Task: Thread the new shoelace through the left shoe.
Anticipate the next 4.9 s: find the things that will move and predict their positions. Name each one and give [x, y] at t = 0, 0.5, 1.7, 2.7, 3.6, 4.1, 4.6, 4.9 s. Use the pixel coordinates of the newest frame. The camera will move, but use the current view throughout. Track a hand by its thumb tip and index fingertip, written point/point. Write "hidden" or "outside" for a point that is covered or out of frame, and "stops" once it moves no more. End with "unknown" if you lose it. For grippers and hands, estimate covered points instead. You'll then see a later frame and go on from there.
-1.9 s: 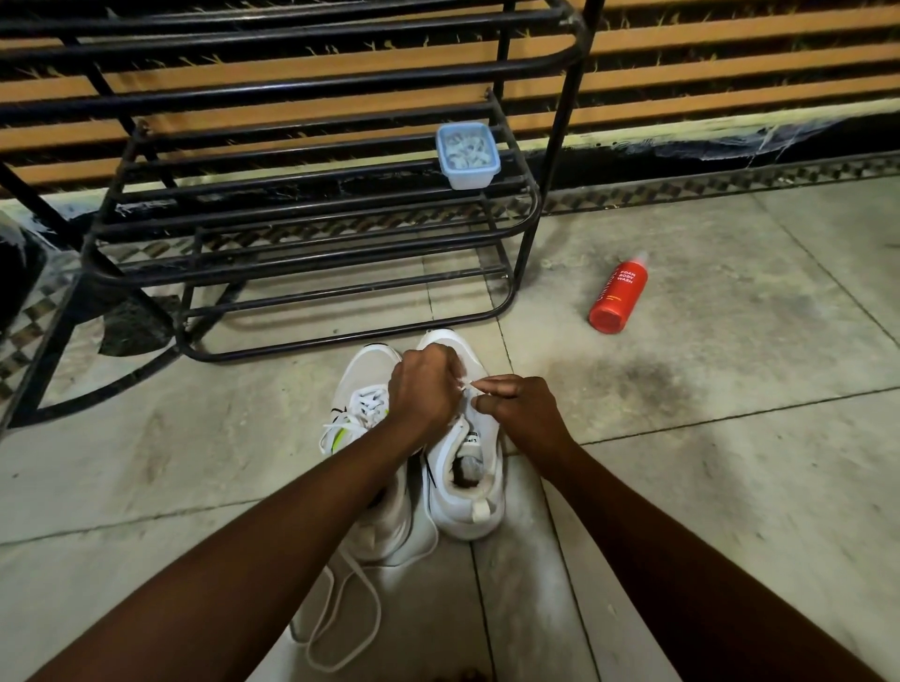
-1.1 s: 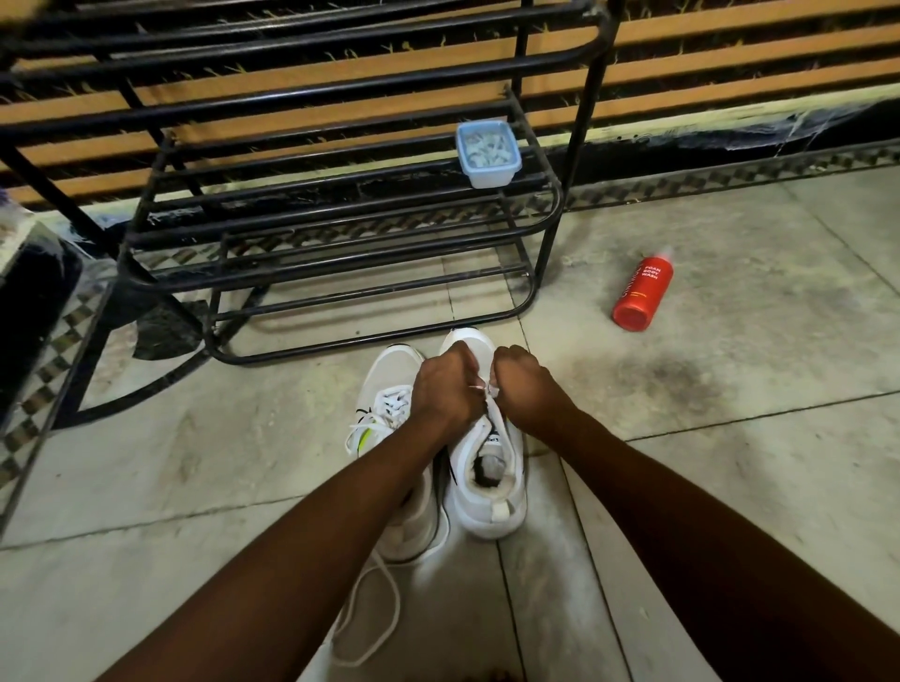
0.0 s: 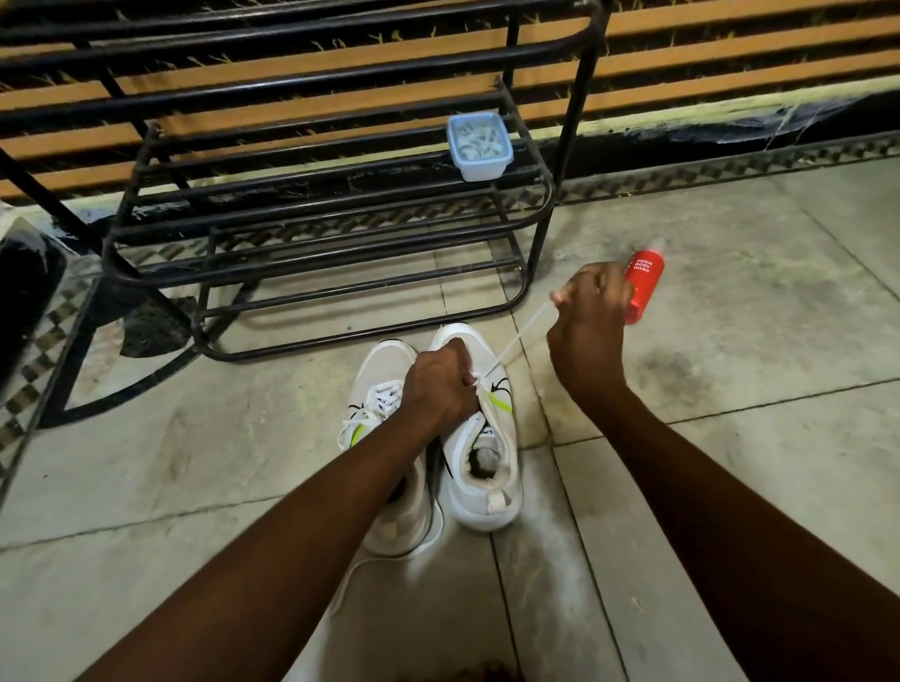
white shoelace: [517, 339] [500, 369] [536, 380] [449, 381] [386, 348] [460, 359] [486, 374] [494, 375]
left hand: [474, 389]/[469, 374] [472, 390]/[468, 375] [476, 390]/[469, 375] [435, 387]/[424, 376] [297, 344]/[300, 363] [275, 383]/[275, 388] [439, 309]/[443, 311] [469, 315]/[467, 308]
right hand: [575, 304]/[569, 299] [535, 359]/[527, 362] [610, 380]/[614, 394] [454, 389]/[446, 387] [434, 347]/[440, 346] [534, 323]/[520, 316] [463, 335]/[459, 307] [474, 343]/[475, 336]

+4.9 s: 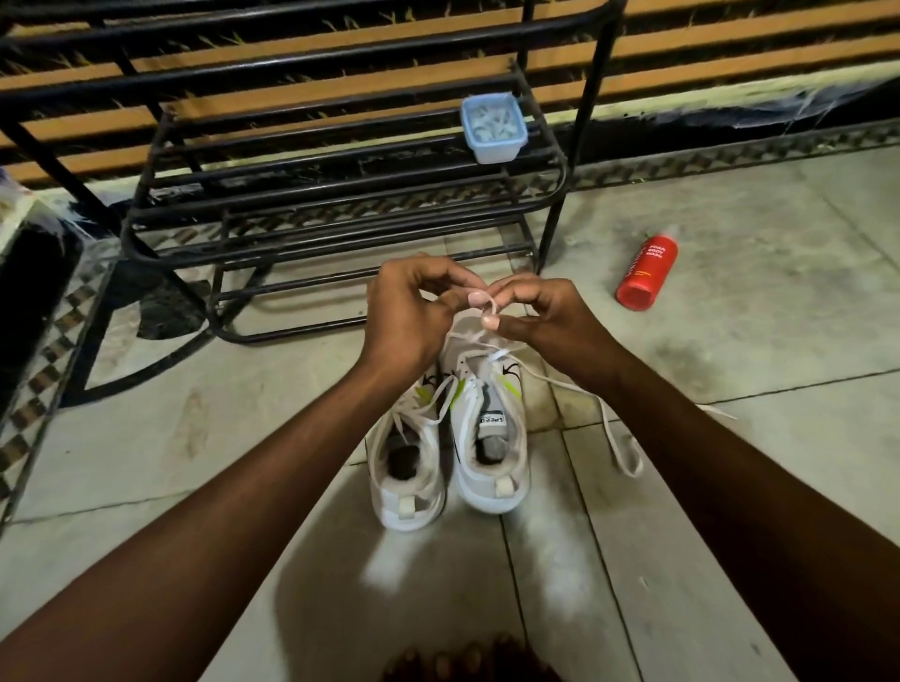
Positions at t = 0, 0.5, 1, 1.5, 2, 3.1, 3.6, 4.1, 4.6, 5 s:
white shoelace: [506, 356] [557, 377] [493, 350] [492, 360] [487, 361] [481, 364] [483, 361] [481, 364] [490, 361] [502, 344]
left hand: [482, 295]/[480, 289] [491, 384]/[475, 360] [484, 395]/[457, 382] [463, 381]/[456, 372] [459, 378]/[452, 382] [468, 379]/[458, 376] [465, 381]/[459, 374] [454, 369]/[452, 373] [449, 355]/[453, 347] [411, 305]/[424, 298]
right hand: [486, 324]/[488, 317] [610, 247]/[604, 255] [490, 354]/[482, 354] [484, 369]/[475, 369] [483, 366]/[472, 367] [474, 378]/[467, 373] [477, 372]/[469, 367] [474, 371]/[467, 368] [479, 378]/[498, 367] [481, 408]/[488, 391]

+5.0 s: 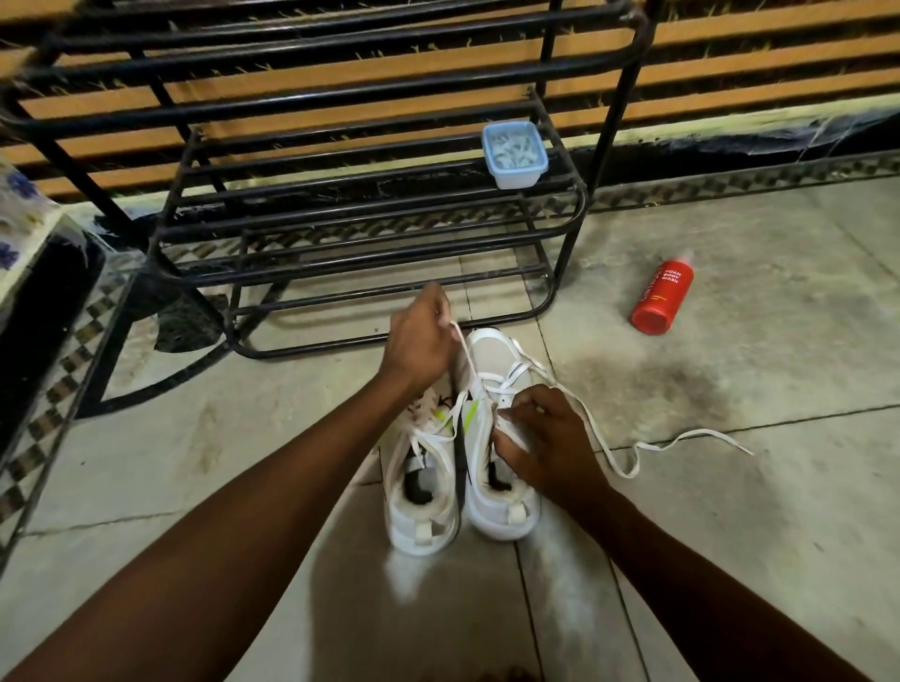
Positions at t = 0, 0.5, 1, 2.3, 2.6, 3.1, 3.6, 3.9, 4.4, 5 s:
white shoelace: [520, 368] [517, 370] [515, 374] [481, 379] [482, 379] [484, 356] [492, 282] [502, 266] [509, 165] [506, 168]
left hand: [430, 327]/[443, 320] [459, 348]/[458, 358] [457, 349]/[457, 359] [464, 302]/[459, 325] [460, 297]/[458, 313] [433, 150]/[434, 185] outside outside outside outside
right hand: [497, 431]/[505, 414] [495, 433]/[500, 420] [495, 435]/[501, 422] [522, 386]/[515, 367] [519, 356]/[533, 372] [554, 220]/[547, 250] outside outside outside outside

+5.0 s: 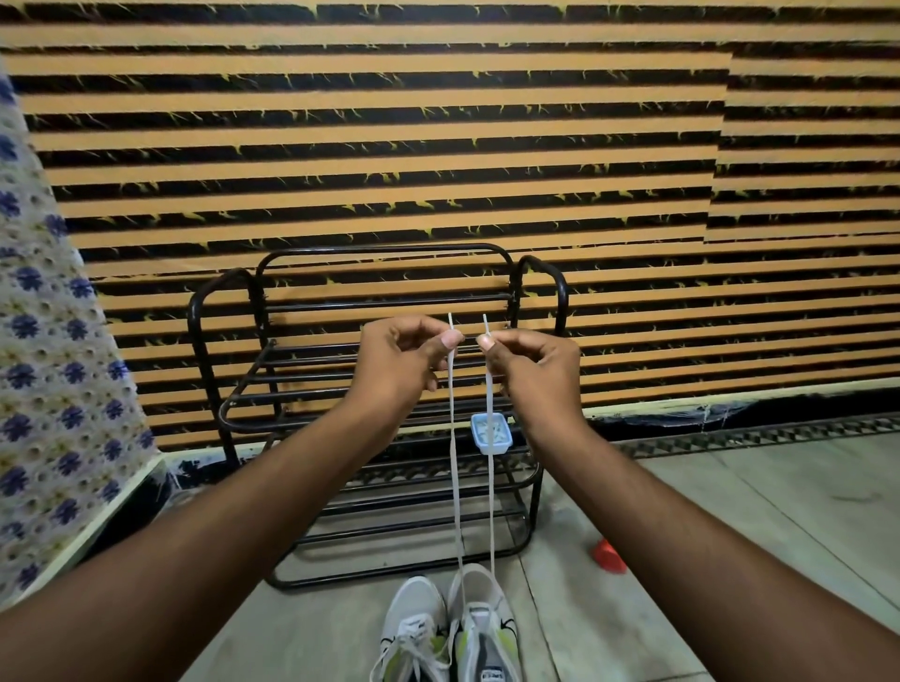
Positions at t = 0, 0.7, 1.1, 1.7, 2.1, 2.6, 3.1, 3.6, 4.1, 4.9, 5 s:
white shoelace: [474, 471] [475, 466] [475, 468] [496, 538] [475, 592] [480, 611] [481, 616] [483, 617] [483, 620] [487, 609] [487, 605]
left hand: [450, 335]/[455, 339] [451, 329]/[455, 333] [451, 330]/[454, 335] [446, 410]/[450, 415] [442, 539]/[462, 546] [460, 624]/[466, 606] [474, 635]/[469, 606] [474, 634]/[471, 608] [475, 632]/[472, 607] [468, 606]/[469, 598] [451, 584]/[468, 584]
right hand: [487, 337]/[486, 332] [481, 344]/[481, 336] [482, 344]/[482, 338] [505, 395]/[499, 406] [505, 501]/[496, 489] [504, 610]/[488, 607] [509, 613]/[494, 607] [509, 609]/[493, 612] [509, 608]/[506, 615] [529, 595]/[500, 581] [528, 575]/[504, 568]

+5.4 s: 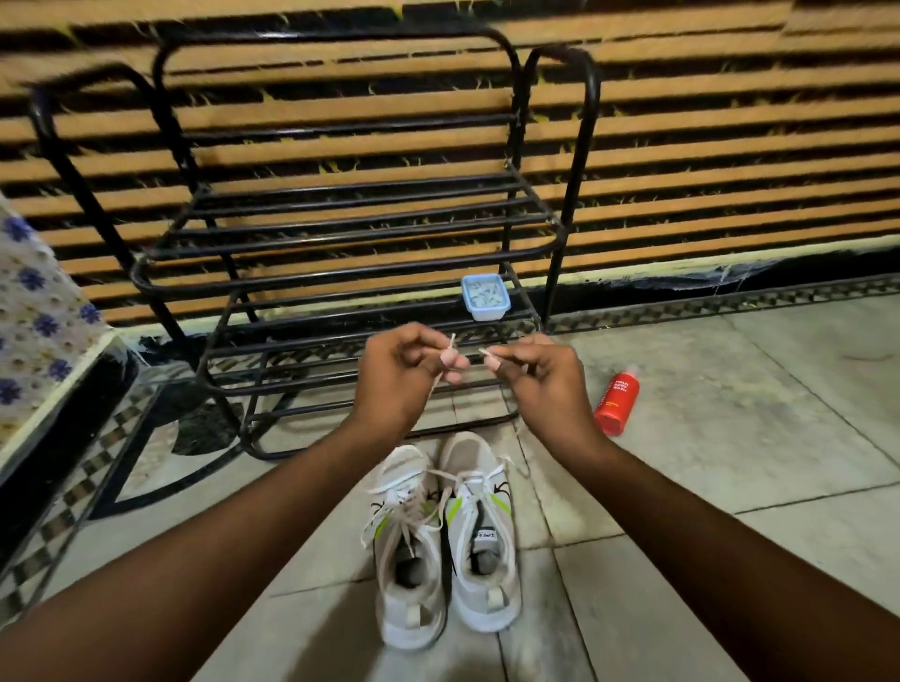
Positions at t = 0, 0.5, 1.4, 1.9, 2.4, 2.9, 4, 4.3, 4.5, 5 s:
white shoelace: [464, 475] [462, 370] [456, 325] [463, 328] [464, 331] [510, 437] [469, 458] [466, 460] stops
white sneaker with lime accent: [480, 532] [480, 532] [480, 532] [480, 532] [480, 532] [480, 532] [489, 499] [482, 501] [481, 501] [477, 510]
left hand: [448, 354]/[448, 353] [422, 182]/[424, 177] [421, 113]/[429, 114] [432, 114]/[439, 114] [430, 123]/[435, 124] [446, 288]/[447, 298] [466, 510]/[461, 505] [485, 513]/[447, 511] [461, 511]/[444, 513] [446, 514]/[458, 502]
right hand: [489, 360]/[485, 346] [488, 190]/[491, 177] [459, 114]/[471, 83] [468, 113]/[482, 79] [470, 122]/[484, 89] [491, 260]/[489, 249] [492, 477]/[481, 473] [491, 483]/[475, 482] [484, 485]/[470, 486] [482, 485]/[470, 490]

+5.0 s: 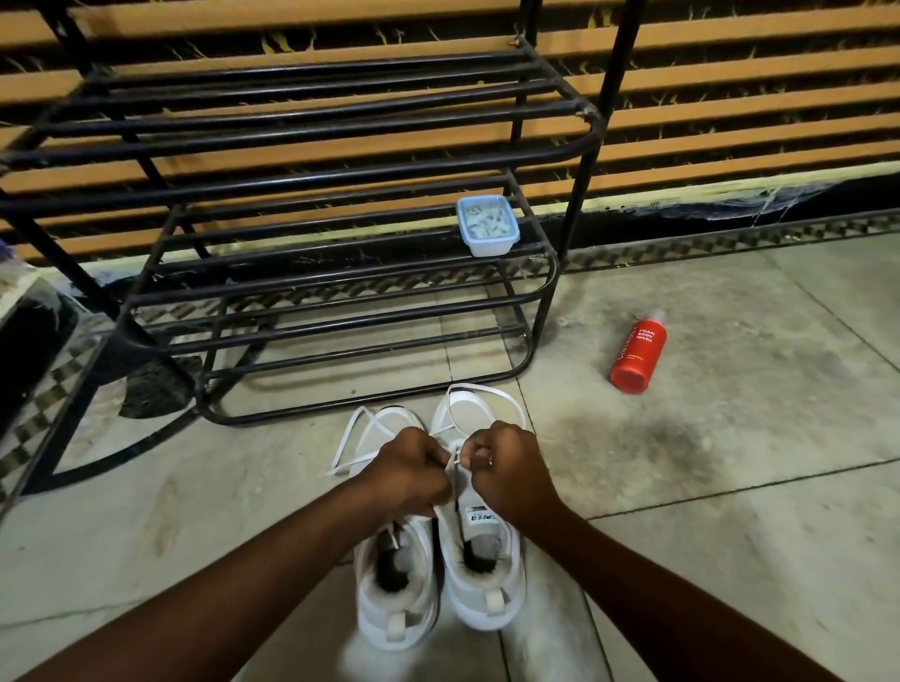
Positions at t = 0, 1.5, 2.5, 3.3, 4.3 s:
white shoelace: [456, 429] [468, 441] [464, 448] [478, 443] [463, 439]
left hand: [437, 495]/[452, 477] [428, 448]/[441, 428] [448, 421]/[442, 430] [473, 418]/[459, 429] [436, 396]/[434, 409]
right hand: [481, 458]/[466, 463] [478, 508]/[478, 479] [475, 509]/[477, 492] stops

